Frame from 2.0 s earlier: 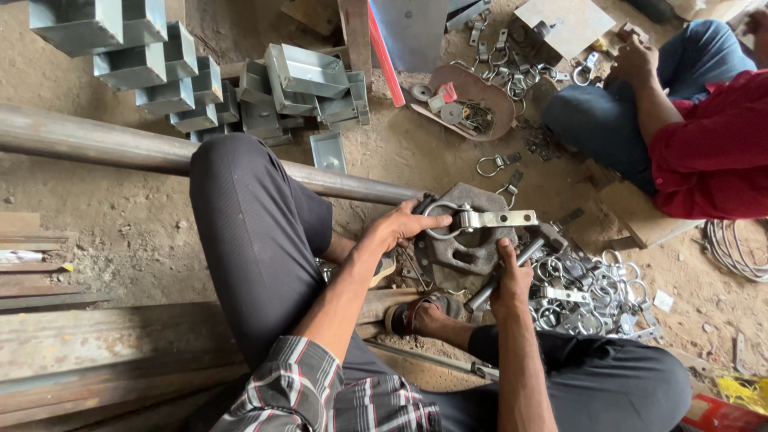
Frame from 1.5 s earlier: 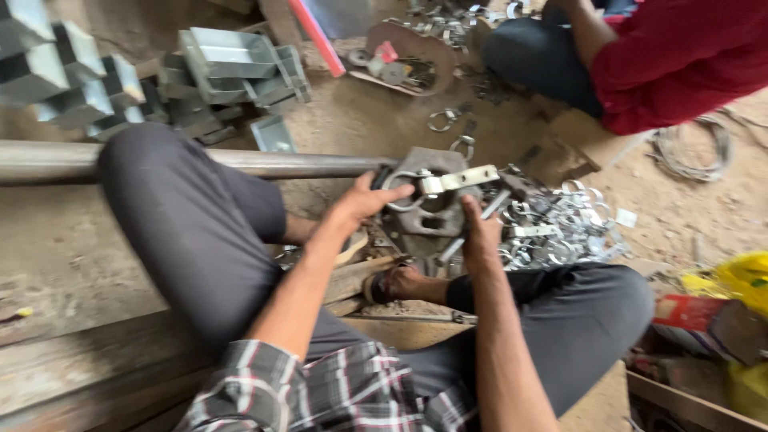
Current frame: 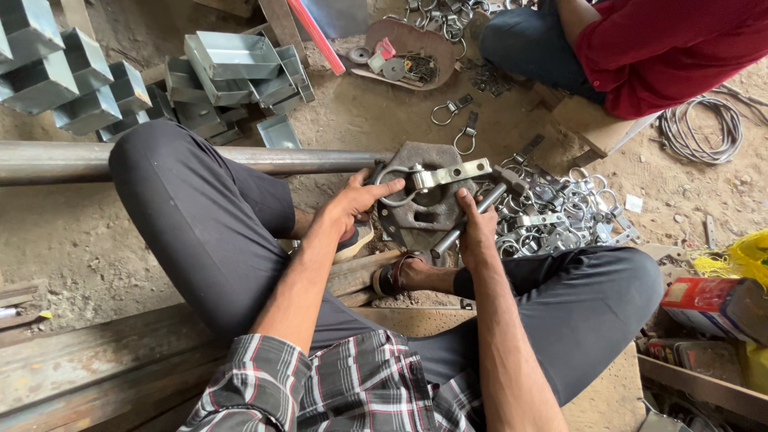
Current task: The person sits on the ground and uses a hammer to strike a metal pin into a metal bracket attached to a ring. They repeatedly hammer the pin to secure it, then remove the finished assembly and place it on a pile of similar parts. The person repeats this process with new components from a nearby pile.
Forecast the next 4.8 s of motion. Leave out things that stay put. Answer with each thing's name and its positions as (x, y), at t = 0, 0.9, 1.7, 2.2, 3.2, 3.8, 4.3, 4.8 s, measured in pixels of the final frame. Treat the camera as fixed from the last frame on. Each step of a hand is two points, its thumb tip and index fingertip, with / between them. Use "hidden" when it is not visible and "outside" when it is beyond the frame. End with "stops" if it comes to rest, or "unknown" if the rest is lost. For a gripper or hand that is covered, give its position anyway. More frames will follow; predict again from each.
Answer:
steel hammer with metal handle: (490, 202) (484, 188) (493, 198) (506, 211) (485, 194) (485, 184) (501, 212) (489, 219)
steel punch pin: (373, 175) hidden (382, 170) (408, 178) (375, 162) (376, 157) (391, 185) (374, 191)
shiny metal bracket with ring: (431, 179) (423, 162) (439, 172) (465, 185) (429, 167) (431, 158) (452, 189) (433, 193)
hexagonal iron anvil block: (422, 190) (420, 174) (433, 186) (461, 191) (424, 179) (427, 171) (450, 194) (428, 205)
left hand: (399, 185)/(372, 173) (395, 166)/(381, 167) (411, 180)/(401, 172) (439, 192)/(398, 169) (398, 171)/(387, 165) (403, 165)/(376, 160) (423, 196)/(397, 181) (403, 202)/(371, 189)
right hand: (459, 192)/(466, 200) (456, 178)/(459, 188) (472, 192)/(468, 194) (506, 196)/(503, 199) (465, 182)/(457, 186) (465, 173)/(458, 175) (490, 205)/(488, 201) (469, 210)/(465, 196)

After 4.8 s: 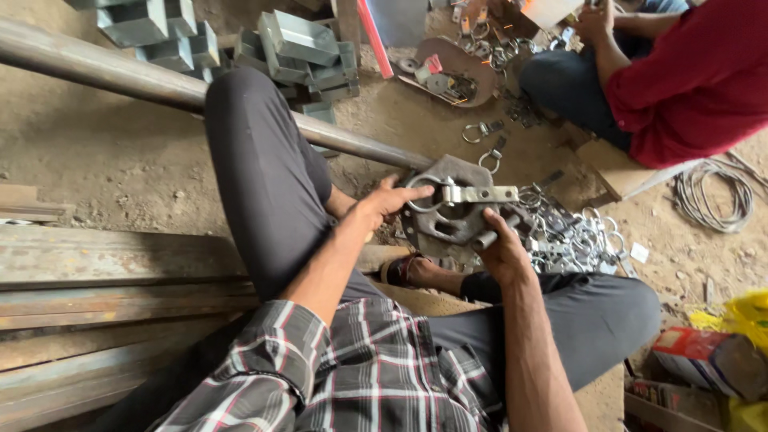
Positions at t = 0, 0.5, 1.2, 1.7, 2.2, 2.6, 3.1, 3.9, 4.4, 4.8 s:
steel hammer with metal handle: (505, 226) (503, 225) (480, 188) (490, 191) (494, 203) (523, 225) (513, 217) (494, 199) (519, 250) (521, 262)
steel punch pin: (404, 180) (411, 175) hidden hidden (398, 160) (431, 182) (417, 180) (395, 162) (372, 148) (442, 129)
shiny metal bracket with ring: (457, 193) (464, 189) (434, 152) (444, 154) (450, 168) (484, 187) (473, 184) (445, 165) (432, 170) (458, 158)
hexagonal iron anvil block: (451, 203) (457, 195) (430, 163) (440, 164) (444, 176) (480, 194) (466, 190) (443, 175) stops
left hand: (431, 193)/(400, 180) (435, 187)/(418, 176) (408, 150)/(401, 162) (418, 153)/(411, 158) (422, 170)/(413, 167) (459, 186)/(425, 181) (445, 184)/(426, 182) (420, 166)/(414, 169) (399, 149)/(380, 155) (454, 135)/(452, 124)
right hand: (489, 212)/(486, 203) (489, 209)/(486, 206) (465, 171)/(457, 180) (474, 173)/(464, 181) (480, 188)/(475, 187) (516, 205)/(513, 208) (504, 201)/(500, 201) (479, 183)/(469, 190) (500, 247)/(496, 249) (507, 256)/(502, 259)

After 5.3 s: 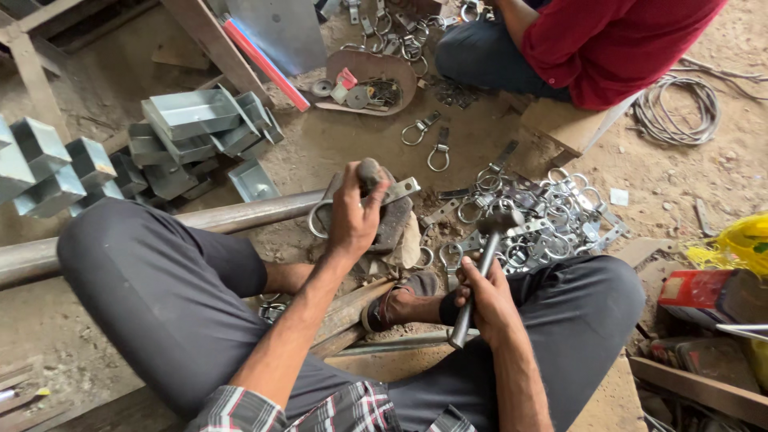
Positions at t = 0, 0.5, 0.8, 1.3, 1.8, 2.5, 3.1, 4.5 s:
steel hammer with metal handle: (487, 256) (441, 221) (427, 181) (407, 181) (433, 187) (470, 240) stops
steel punch pin: (368, 176) (292, 210) (293, 212) (284, 216) (287, 212) (284, 197) (369, 166) (392, 180)
shiny metal bracket with ring: (374, 202) (372, 200) (369, 197) (349, 203) (354, 202) (366, 200) stops
left hand: (381, 174)/(378, 171) (325, 199)/(307, 215) (315, 200)/(307, 214) (295, 210)/(287, 210) (298, 210)/(290, 210) (301, 190)/(288, 186) (389, 171)/(380, 163) (407, 188)/(403, 185)
right hand: (466, 258)/(468, 261) (441, 246)/(439, 251) (426, 217)/(430, 221) (408, 217)/(412, 225) (434, 222)/(430, 236) (471, 261)/(457, 273) stops

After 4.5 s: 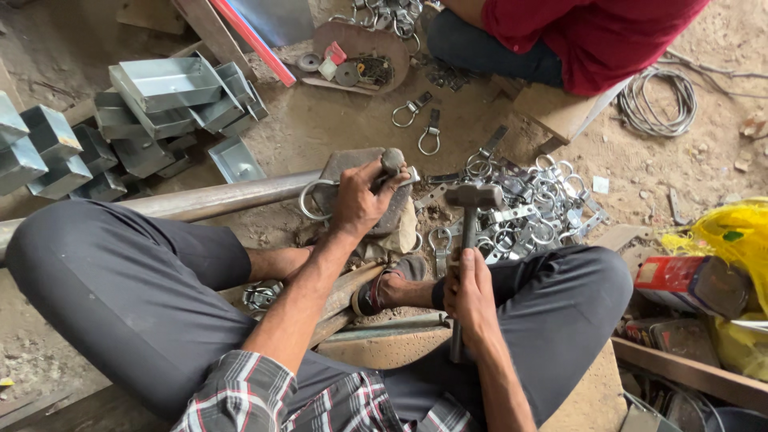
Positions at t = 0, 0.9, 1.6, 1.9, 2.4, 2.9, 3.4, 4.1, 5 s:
steel hammer with metal handle: (469, 230) (473, 229) (506, 264) (508, 263) (502, 261) (479, 213) (485, 193) (529, 246) (515, 240)
steel punch pin: (388, 168) (379, 169) (365, 161) (368, 161) (378, 163) (385, 174) (369, 163) (374, 174) (391, 186)
left hand: (404, 176)/(399, 172) (396, 174)/(399, 169) (387, 165)/(387, 162) (391, 165)/(389, 164) (396, 167)/(393, 164) (398, 177)/(397, 168) (386, 169)/(389, 169) (397, 175)/(395, 172) (409, 188)/(405, 183)
right hand: (466, 253)/(453, 260) (475, 272)/(462, 288) (507, 286)/(486, 296) (507, 284)/(485, 295) (502, 284)/(480, 294) (474, 253)/(472, 267) (470, 245)/(463, 253) (527, 272)/(502, 281) (512, 266)/(492, 282)

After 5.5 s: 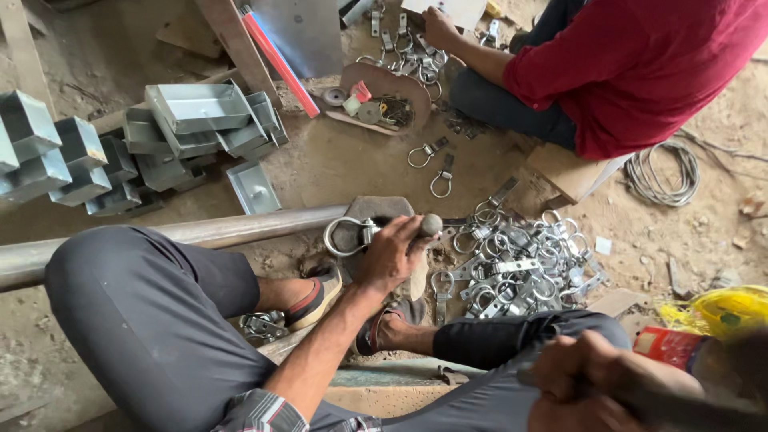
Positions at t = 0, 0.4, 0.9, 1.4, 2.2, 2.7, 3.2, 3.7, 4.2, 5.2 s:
steel hammer with metal handle: (672, 390) (489, 276) (502, 317) (509, 312) (503, 311) (709, 395) (515, 304) (531, 328) (530, 329) (475, 253)
steel punch pin: (426, 230) (421, 231) (375, 202) (389, 208) (403, 210) (413, 218) (388, 195) (385, 199) (393, 201) (414, 214)
left hand: (431, 237)/(427, 222) (424, 237)/(424, 224) (396, 205)/(397, 200) (410, 214)/(408, 211) (420, 219)/(414, 211) (422, 228)/(416, 220) (404, 200)/(401, 199) (406, 205)/(404, 200) (413, 207)/(409, 203) (417, 224)/(409, 209)
right hand: (577, 333)/(555, 322) (489, 315)/(486, 324) (501, 345)/(481, 356) (507, 337)/(485, 349) (499, 340)/(482, 355) (572, 366)/(551, 343) (512, 346)/(494, 358) (528, 359)/(504, 368) (530, 355)/(504, 366) (465, 299)/(455, 311)

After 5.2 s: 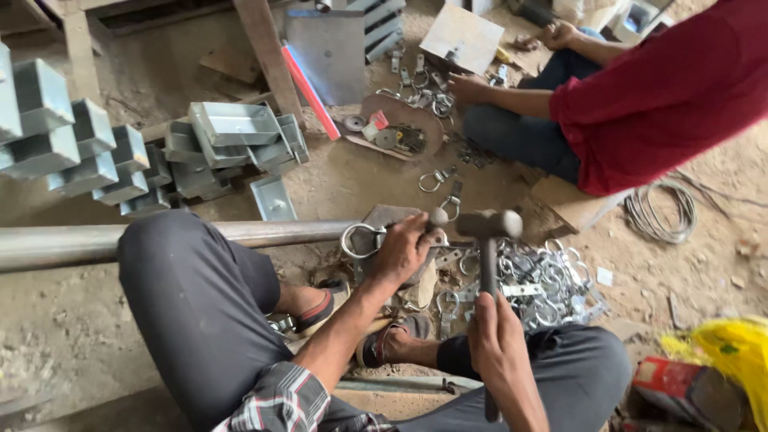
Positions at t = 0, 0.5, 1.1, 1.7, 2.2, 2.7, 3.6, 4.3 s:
steel hammer with metal handle: (488, 257) (542, 346) (531, 335) (531, 337) (529, 334) (529, 335) (641, 333) (565, 367)
steel punch pin: (433, 222) (397, 215) (404, 217) (406, 213) (407, 209) (414, 211) (437, 225) (404, 203)
left hand: (436, 230)/(428, 218) (418, 220)/(418, 218) (422, 223)/(423, 221) (426, 219)/(425, 216) (427, 215)/(425, 211) (431, 216)/(428, 216) (443, 235)/(436, 224) (422, 209)/(421, 209)
right hand: (479, 297)/(470, 309) (540, 374)/(519, 386) (532, 362)/(511, 378) (534, 362)/(512, 379) (531, 359)/(509, 375) (532, 359)/(511, 375) (521, 307)/(508, 299) (565, 392)/(540, 404)

